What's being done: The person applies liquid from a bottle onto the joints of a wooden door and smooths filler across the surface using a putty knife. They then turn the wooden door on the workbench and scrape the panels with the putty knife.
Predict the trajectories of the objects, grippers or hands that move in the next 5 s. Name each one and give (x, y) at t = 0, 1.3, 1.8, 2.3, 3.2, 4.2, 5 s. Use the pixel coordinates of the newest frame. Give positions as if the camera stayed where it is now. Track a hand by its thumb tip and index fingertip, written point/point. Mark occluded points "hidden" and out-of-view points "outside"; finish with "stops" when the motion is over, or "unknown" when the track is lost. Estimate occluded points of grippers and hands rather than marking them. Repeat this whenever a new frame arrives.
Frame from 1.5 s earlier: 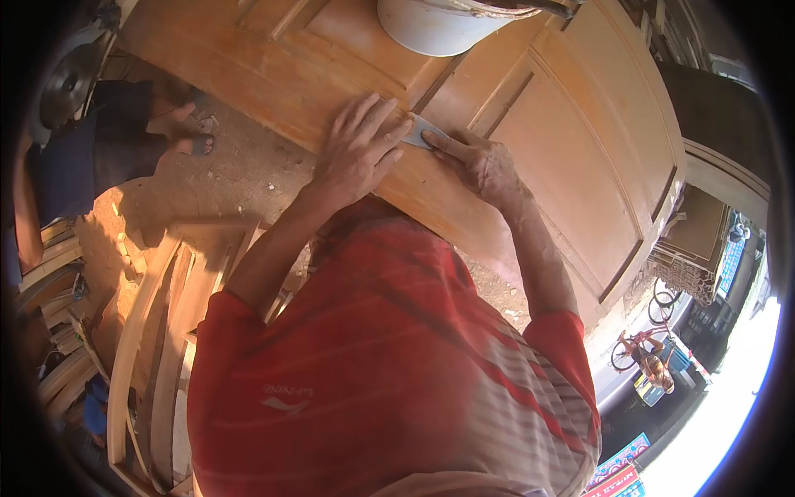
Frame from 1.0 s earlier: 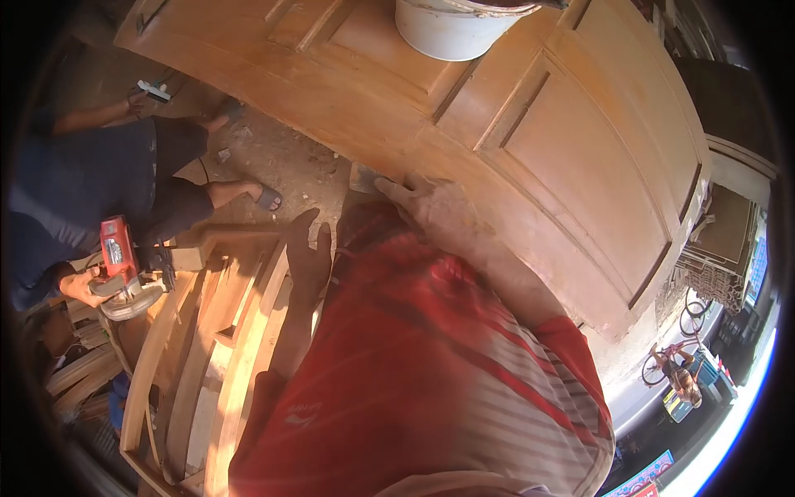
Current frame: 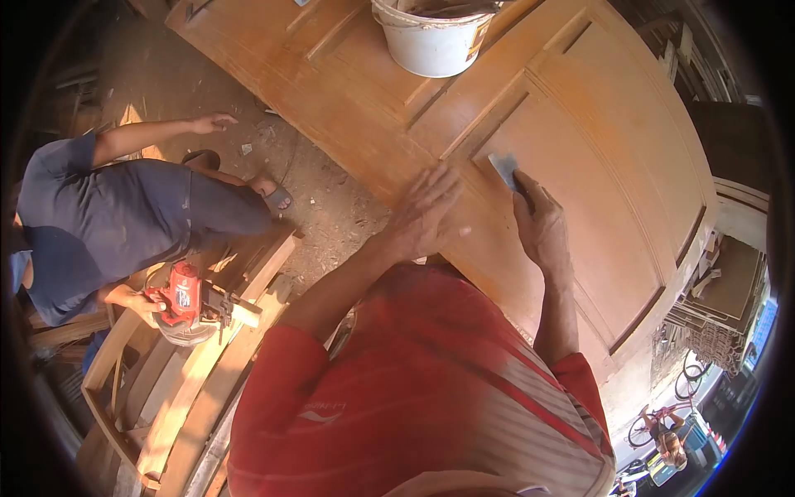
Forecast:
putty knife: (513, 179) hidden (444, 327) hidden hidden (280, 53) outside
white plastic filler bucket: (434, 32) (375, 300) (338, 363) (286, 382) (252, 340) (168, 229) (134, 182)
left hand: (456, 209)/(452, 177) (309, 348)/(310, 314) (324, 397)/(315, 379) (290, 409)/(277, 395) (245, 367)/(232, 348) (161, 255)/(158, 244) (124, 199)/(126, 195)
right hand: (521, 198)/(521, 176) (416, 332)/(416, 318) (449, 335)/(456, 328) (460, 356)/(464, 351) (325, 316)/(334, 313) (254, 67)/(276, 62) outside/(329, 0)

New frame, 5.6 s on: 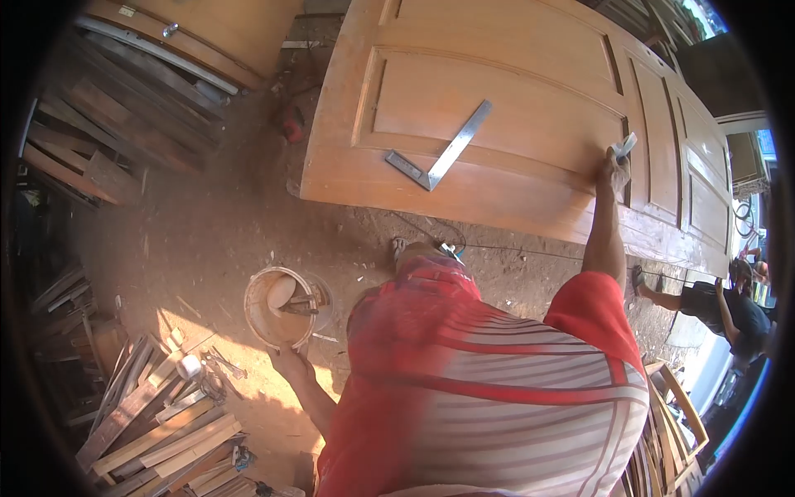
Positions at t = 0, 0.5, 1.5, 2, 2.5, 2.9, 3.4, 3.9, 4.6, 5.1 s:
putty knife: (626, 147) (463, 145) (431, 126) (413, 101) (427, 70) (436, 18) (448, 8) (444, 11) (398, 97) (403, 100)
white plastic filler bucket: (286, 309) (240, 209) (238, 97) outside outside outside outside stops
metal try square: (445, 162) (441, 154) (427, 112) (401, 93) (386, 56) (387, 43) (387, 43) (387, 43) (394, 64) (388, 78)
left hand: (287, 341)/(270, 328) (223, 229)/(223, 216) (208, 102)/(216, 90) (224, 8)/outside outside outside outside outside (442, 5)/outside (432, 4)/outside
right hand: (606, 145)/(608, 148) (460, 142)/(472, 146) (422, 137)/(436, 134) (402, 106)/(415, 111) (414, 69)/(425, 74) (430, 15)/(438, 23) (441, 6)/(449, 14) (432, 15)/(445, 14) (377, 94)/(404, 102) (389, 101)/(407, 109)

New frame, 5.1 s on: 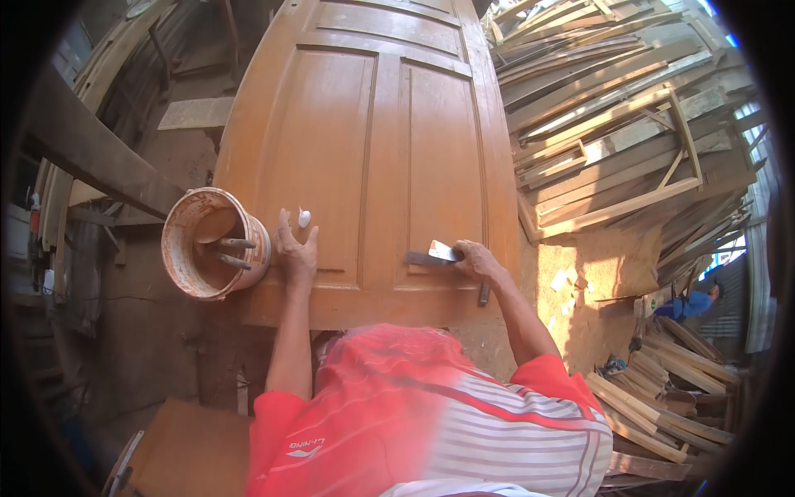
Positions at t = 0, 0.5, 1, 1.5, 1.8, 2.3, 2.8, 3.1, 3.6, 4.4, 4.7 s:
putty knife: (447, 253) (387, 182) (366, 153) (357, 154) stops
metal try square: (457, 263) (382, 214) (345, 168) stops
left hand: (315, 230)/(285, 209) (314, 245)/(283, 228) (308, 227)/(283, 211) (311, 217)/(303, 206) (311, 219)/(299, 206) (320, 231)/(291, 218) (342, 345)/(313, 341) (195, 304)/(190, 301) (205, 275)/(198, 270) (377, 386)/(372, 387) (426, 414)/(422, 422)
right hand: (454, 264)/(456, 249) (380, 202)/(391, 209) (357, 161)/(361, 149) (356, 204)/(374, 179) (374, 220)/(389, 196) (510, 313)/(521, 303) (487, 395)/(486, 397) (494, 390)/(492, 394) (483, 371)/(482, 372) (510, 354)/(509, 353) (519, 357)/(519, 359)

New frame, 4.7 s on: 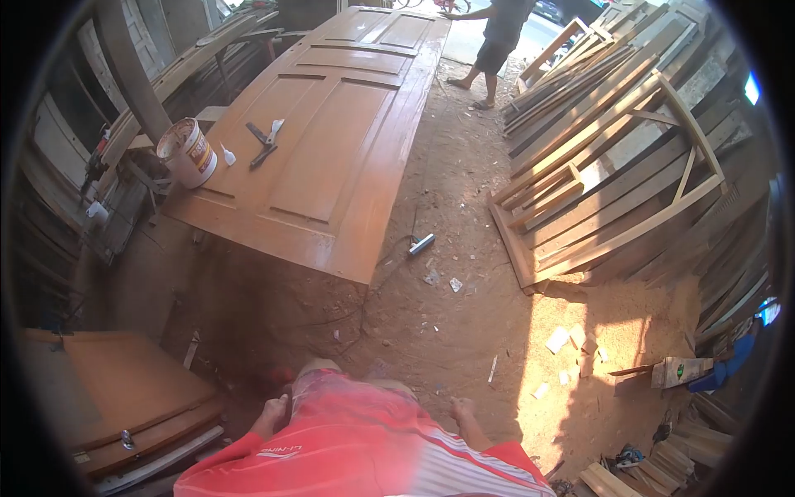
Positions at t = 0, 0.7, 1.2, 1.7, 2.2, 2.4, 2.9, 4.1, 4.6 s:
left hand: (285, 393)/(284, 405) (331, 469)/(338, 474) (372, 487)/(380, 490) outside (406, 496)/outside outside outside (407, 495)/(413, 495) outside
right hand: (450, 399)/(451, 403) (457, 408)/(460, 409) (480, 409)/(482, 407) (513, 441)/(516, 443) (517, 427)/(517, 434) (515, 425)/(515, 426) (513, 424)/(512, 425) (515, 418)/(514, 419) (515, 425)/(518, 427)

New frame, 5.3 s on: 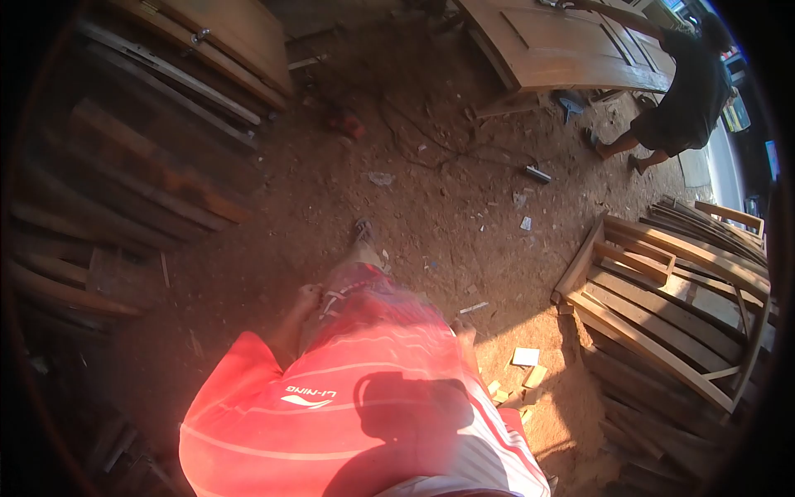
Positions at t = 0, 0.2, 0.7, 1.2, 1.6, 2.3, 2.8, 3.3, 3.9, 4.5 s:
left hand: (322, 282)/(323, 292) (319, 265)/(320, 275) (305, 203)/(307, 211) (325, 164)/(325, 172) (364, 114)/(362, 124) (348, 44)/(347, 52) outside outside outside outside
right hand: (455, 319)/(452, 325) (455, 307)/(452, 314) (449, 265)/(448, 271) (465, 240)/(464, 250) (526, 152)/(525, 159) (511, 36)/(525, 41) (507, 28)/(521, 31) (512, 22)/(521, 27) outside outside

